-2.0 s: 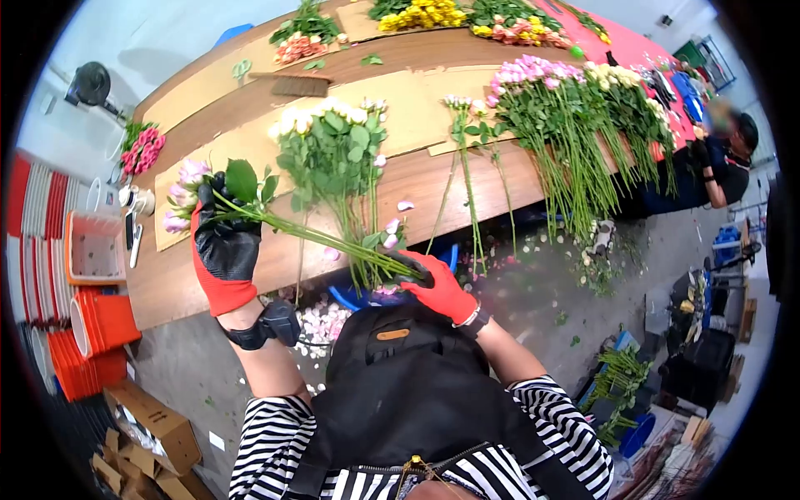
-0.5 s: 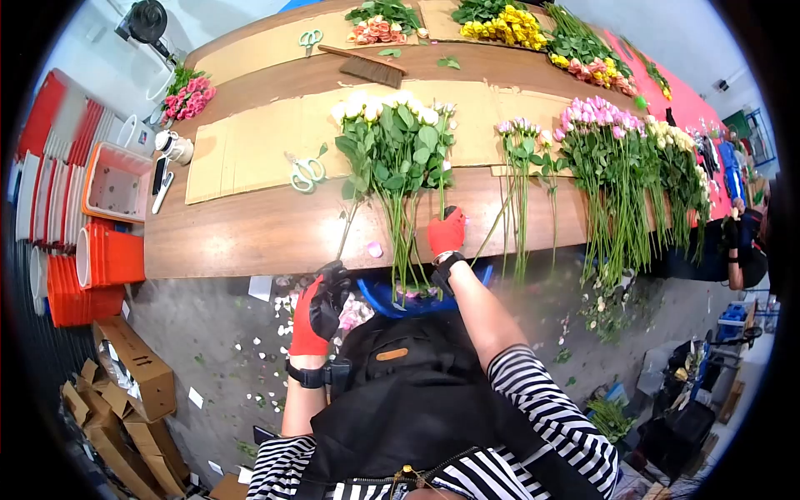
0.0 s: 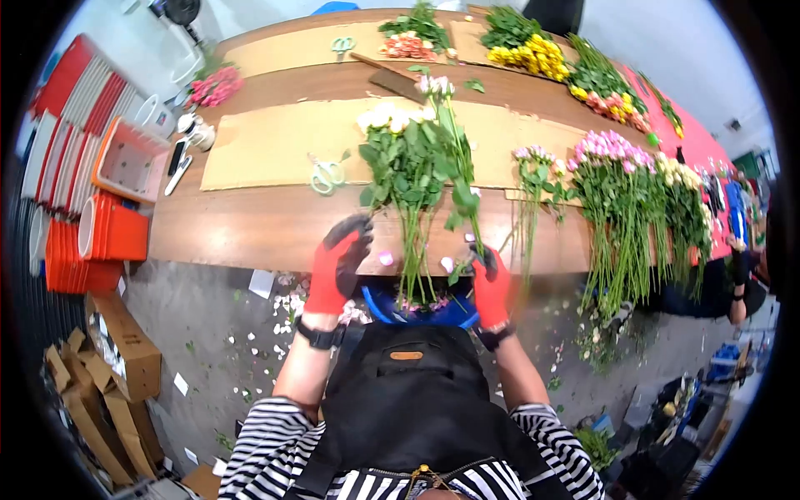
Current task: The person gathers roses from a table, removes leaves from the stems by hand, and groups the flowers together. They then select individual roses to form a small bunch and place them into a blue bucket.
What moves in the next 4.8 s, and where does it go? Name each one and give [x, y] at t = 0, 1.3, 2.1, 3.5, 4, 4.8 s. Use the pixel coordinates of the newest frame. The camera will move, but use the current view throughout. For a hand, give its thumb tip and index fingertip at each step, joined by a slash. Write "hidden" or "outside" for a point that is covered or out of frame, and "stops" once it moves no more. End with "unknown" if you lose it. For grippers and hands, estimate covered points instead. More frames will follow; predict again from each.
small bunch of pink roses: [458, 156] [376, 232] [364, 238] [362, 234] [365, 236] [349, 250]
left hand: [357, 236]/[362, 219] [349, 208]/[363, 198] [334, 219]/[336, 194] [317, 201]/[336, 196] [330, 220]/[339, 206] [328, 245]/[326, 218]
right hand: [475, 262]/[476, 248] [469, 332]/[485, 284] [472, 325]/[466, 315] [464, 308]/[480, 267] [441, 293]/[440, 275] [461, 299]/[467, 272]

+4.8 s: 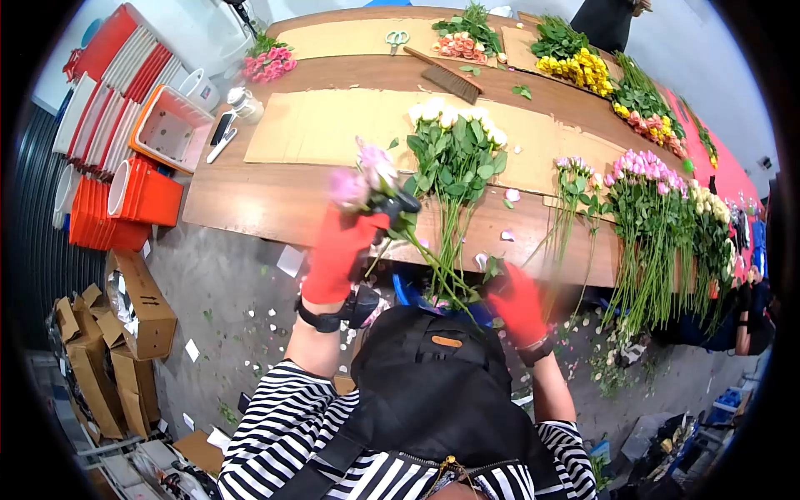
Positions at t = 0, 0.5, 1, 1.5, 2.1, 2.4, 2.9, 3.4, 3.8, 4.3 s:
small bunch of pink roses: [398, 225] [467, 261] [472, 268] [467, 268] [462, 264] [459, 262] [482, 263] [490, 269] [491, 269] [490, 262]
left hand: [383, 213]/[384, 188] [470, 286]/[462, 251] [465, 283]/[451, 253] [463, 283]/[458, 251] [456, 276]/[447, 252] [455, 275]/[445, 241] [476, 270]/[467, 238] [479, 289]/[493, 260] [475, 278]/[489, 256] [482, 269]/[495, 255]
right hand: [493, 292]/[503, 266] [479, 271]/[496, 225] [500, 265]/[518, 243] [526, 274]/[535, 245] [509, 274]/[518, 257] [521, 282]/[531, 254] [468, 281]/[505, 249] [496, 281]/[525, 245] [506, 283]/[533, 244] [525, 271]/[536, 251]

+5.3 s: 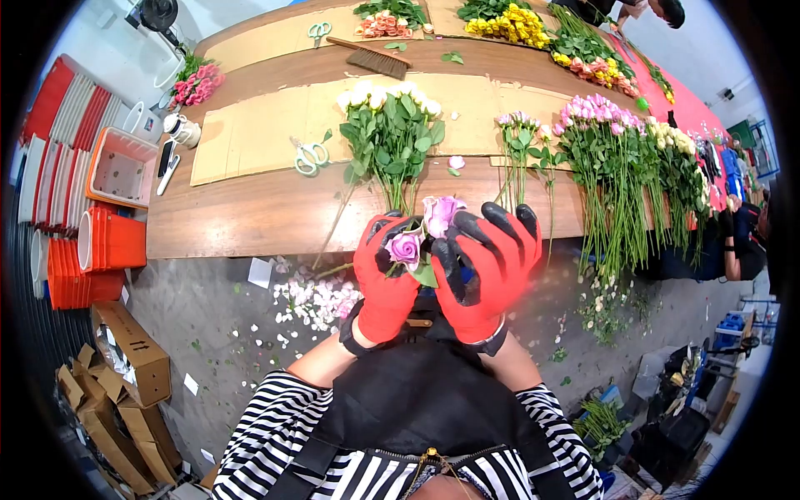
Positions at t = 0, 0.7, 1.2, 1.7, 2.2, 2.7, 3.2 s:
small bunch of pink roses: [421, 244] [421, 249] [424, 248] [417, 253] [426, 264] [428, 263] [417, 256]
left hand: [426, 255]/[407, 222] [412, 257]/[408, 223] [416, 260]/[415, 229] [413, 267]/[416, 245] [427, 264]/[434, 255] [420, 282]/[426, 243] [416, 262]/[418, 236]
right hand: [442, 247]/[456, 239] [461, 236]/[467, 196] [458, 232]/[466, 208] [471, 230]/[459, 222] [475, 237]/[460, 232] [478, 233]/[461, 227] [462, 245]/[453, 218]

